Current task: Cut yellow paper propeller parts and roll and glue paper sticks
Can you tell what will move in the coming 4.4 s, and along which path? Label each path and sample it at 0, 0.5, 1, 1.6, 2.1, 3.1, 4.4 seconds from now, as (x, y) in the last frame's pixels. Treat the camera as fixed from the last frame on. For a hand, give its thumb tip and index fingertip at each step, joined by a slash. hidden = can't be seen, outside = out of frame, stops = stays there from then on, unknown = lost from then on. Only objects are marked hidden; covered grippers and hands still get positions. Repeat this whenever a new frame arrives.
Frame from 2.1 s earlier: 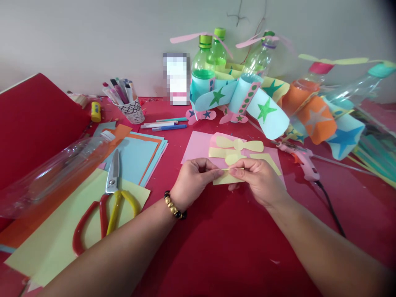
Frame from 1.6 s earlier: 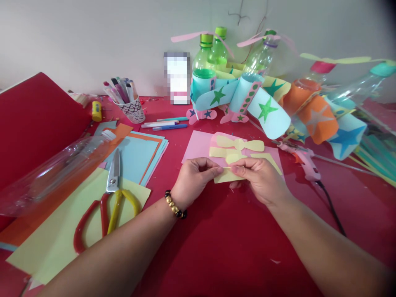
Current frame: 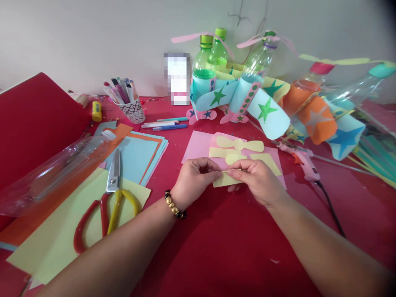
left hand: (223, 174)/(220, 174) (227, 174)/(222, 177) (225, 174)/(224, 176) (218, 179)/(220, 181) stops
right hand: (229, 171)/(226, 174) (228, 171)/(227, 178) (229, 170)/(229, 180) (225, 174)/(223, 181) (227, 174)/(226, 180) (225, 174)/(225, 179) (226, 174)/(226, 177)

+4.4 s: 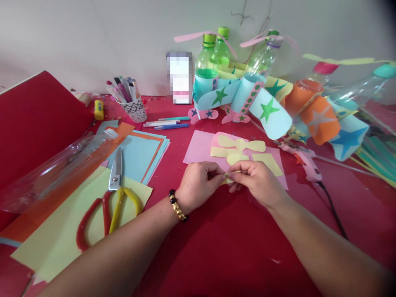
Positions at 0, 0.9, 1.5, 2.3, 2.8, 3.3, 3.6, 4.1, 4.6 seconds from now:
right hand: (227, 174)/(228, 176) (226, 174)/(226, 179) (228, 171)/(228, 178) (228, 173)/(226, 177) (226, 175)/(227, 182) (227, 177)/(228, 182) (226, 178)/(226, 181) (225, 180)/(227, 185) (226, 180)/(228, 184)

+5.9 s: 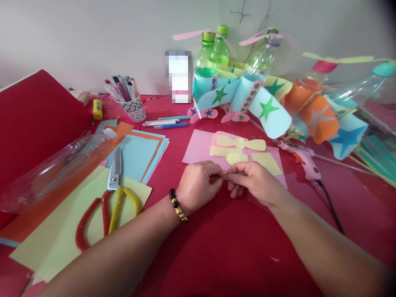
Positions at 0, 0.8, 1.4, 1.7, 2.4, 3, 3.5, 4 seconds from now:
left hand: (219, 178)/(224, 179) (226, 175)/(223, 179) (226, 171)/(222, 181) (227, 173)/(222, 180) (220, 175)/(220, 180) (218, 175)/(223, 178) (221, 177)/(225, 179) (215, 180)/(223, 180)

